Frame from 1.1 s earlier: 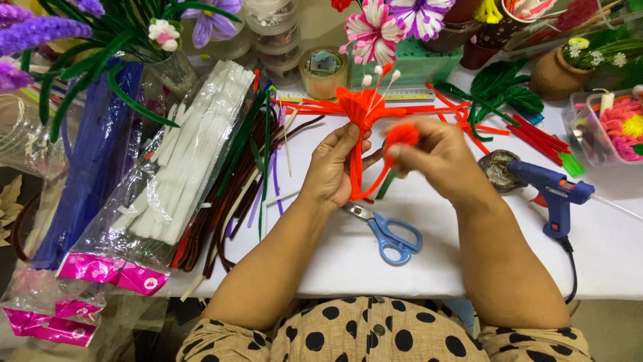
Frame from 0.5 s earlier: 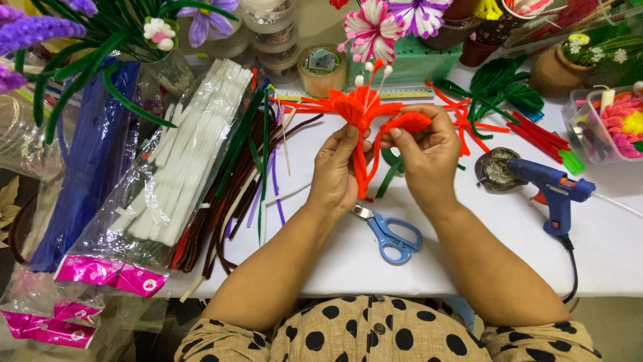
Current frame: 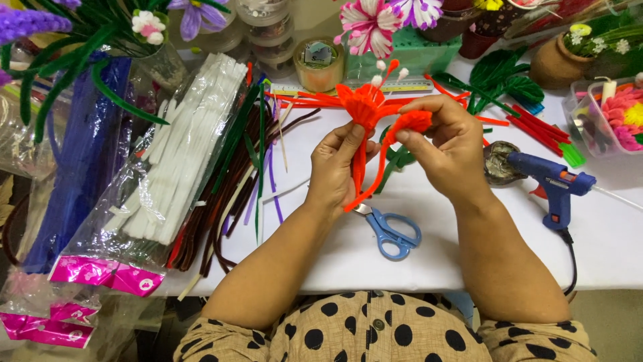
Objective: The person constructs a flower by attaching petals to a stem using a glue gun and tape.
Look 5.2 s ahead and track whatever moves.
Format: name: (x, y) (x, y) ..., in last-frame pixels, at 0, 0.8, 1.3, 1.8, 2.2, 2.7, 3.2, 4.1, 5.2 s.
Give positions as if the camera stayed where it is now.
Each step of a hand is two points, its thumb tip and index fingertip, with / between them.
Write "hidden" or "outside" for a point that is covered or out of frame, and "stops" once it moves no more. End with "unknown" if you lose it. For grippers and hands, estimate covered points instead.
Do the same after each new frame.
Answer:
red pipe-cleaner flower with white stamens: (364, 111) (377, 121) (378, 117) (380, 126) (389, 148) (387, 140) (361, 135) (318, 122) (355, 140)
left hand: (360, 124)/(362, 125) (374, 131)/(376, 133) (381, 135)/(378, 134) (368, 145)/(356, 144) (379, 162)/(363, 158) (373, 147)/(360, 122) (378, 149)/(369, 119) (364, 129)/(347, 126) (366, 160)/(362, 147)
right hand: (395, 133)/(401, 107) (390, 129)/(398, 116) (386, 125)/(404, 107) (388, 146)/(401, 143) (387, 152)/(398, 156) (400, 150)/(400, 149) (376, 144)/(382, 139) (382, 137)/(382, 131) (356, 159)/(369, 157)

